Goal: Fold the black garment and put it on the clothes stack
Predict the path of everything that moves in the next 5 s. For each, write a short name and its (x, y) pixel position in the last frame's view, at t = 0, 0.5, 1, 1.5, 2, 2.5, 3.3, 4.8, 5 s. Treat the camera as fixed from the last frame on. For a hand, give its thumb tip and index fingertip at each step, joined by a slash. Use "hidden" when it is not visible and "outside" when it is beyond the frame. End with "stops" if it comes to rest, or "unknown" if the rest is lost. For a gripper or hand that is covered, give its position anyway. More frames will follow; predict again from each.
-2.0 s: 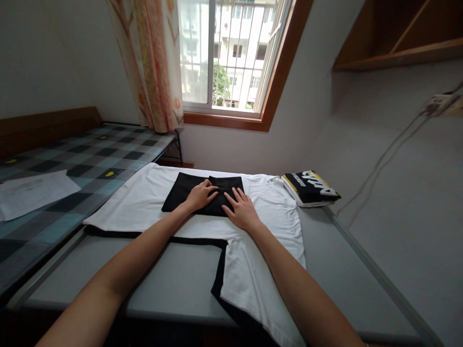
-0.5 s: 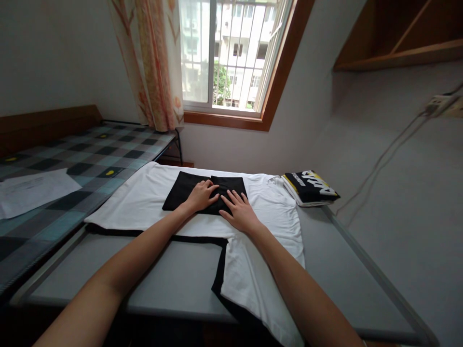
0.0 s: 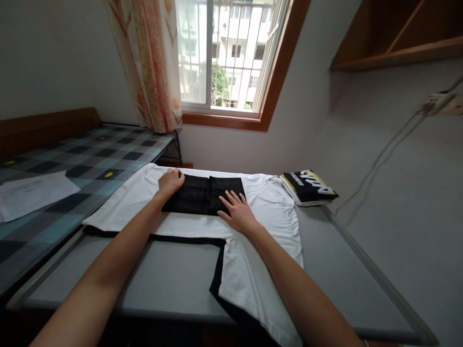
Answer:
black garment: (204, 194) (203, 194) (204, 195) (204, 194) (211, 193) (223, 196) (231, 192) (223, 195) (211, 190)
left hand: (185, 175)/(182, 176) (185, 179)/(177, 184) (188, 179)/(181, 183) (186, 183)/(184, 180) (202, 165)/(199, 156) (226, 171)/(225, 171) (222, 205)/(232, 184) (211, 193)/(210, 176) (195, 182)/(187, 171)

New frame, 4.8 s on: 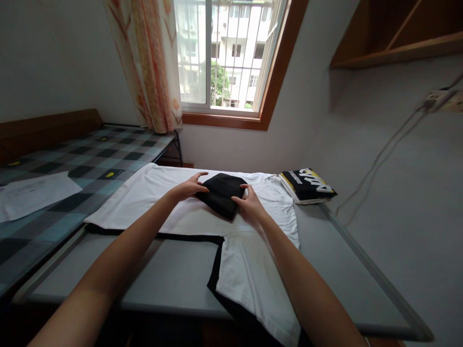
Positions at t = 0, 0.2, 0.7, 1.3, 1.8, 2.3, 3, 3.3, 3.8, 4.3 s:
black garment: (222, 194) (210, 189) (209, 189) (206, 194) stops
left hand: (210, 192)/(209, 175) (194, 181)/(186, 170) (193, 187)/(192, 176) (194, 186)/(195, 181) (221, 197)/(222, 187) (217, 192)/(212, 180) (219, 198)/(219, 185) stops
right hand: (235, 195)/(239, 187) (238, 194)/(239, 190) (231, 199)/(232, 184) (228, 196)/(227, 195) (223, 205)/(223, 193) (222, 206)/(223, 195) (219, 205)/(223, 191) (220, 205)/(224, 192) (220, 207)/(227, 192) (218, 210)/(220, 194)

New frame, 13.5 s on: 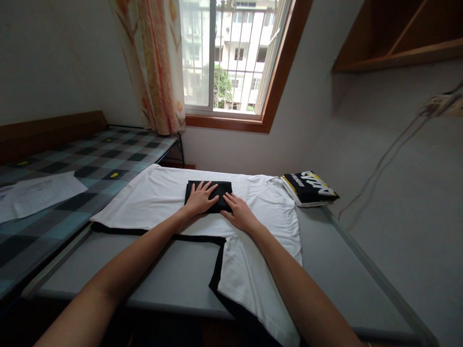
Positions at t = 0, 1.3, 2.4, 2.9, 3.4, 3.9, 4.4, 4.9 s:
black garment: (209, 197) (209, 195) (208, 191) (298, 176) (314, 184) stops
left hand: (218, 196)/(217, 185) (206, 213)/(212, 206) (194, 196)/(199, 193) (193, 199)/(195, 199) stops
right hand: (221, 212)/(221, 195) (222, 212)/(218, 206) (216, 198)/(208, 189) (299, 162)/(300, 159) (299, 180)/(298, 181) (308, 172)/(308, 173) (284, 187)/(288, 174) (285, 181)/(291, 174)

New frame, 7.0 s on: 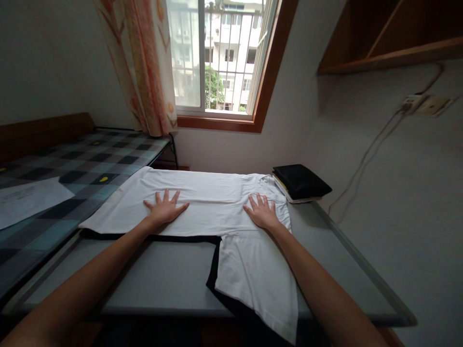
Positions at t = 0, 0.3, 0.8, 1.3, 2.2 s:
white T-shirt with black edge: (211, 217) (211, 207) (211, 202) stops
left hand: (189, 203)/(179, 191) (188, 196)/(179, 185) (186, 192)/(182, 181) (186, 199)/(186, 188) (184, 199)/(184, 190)

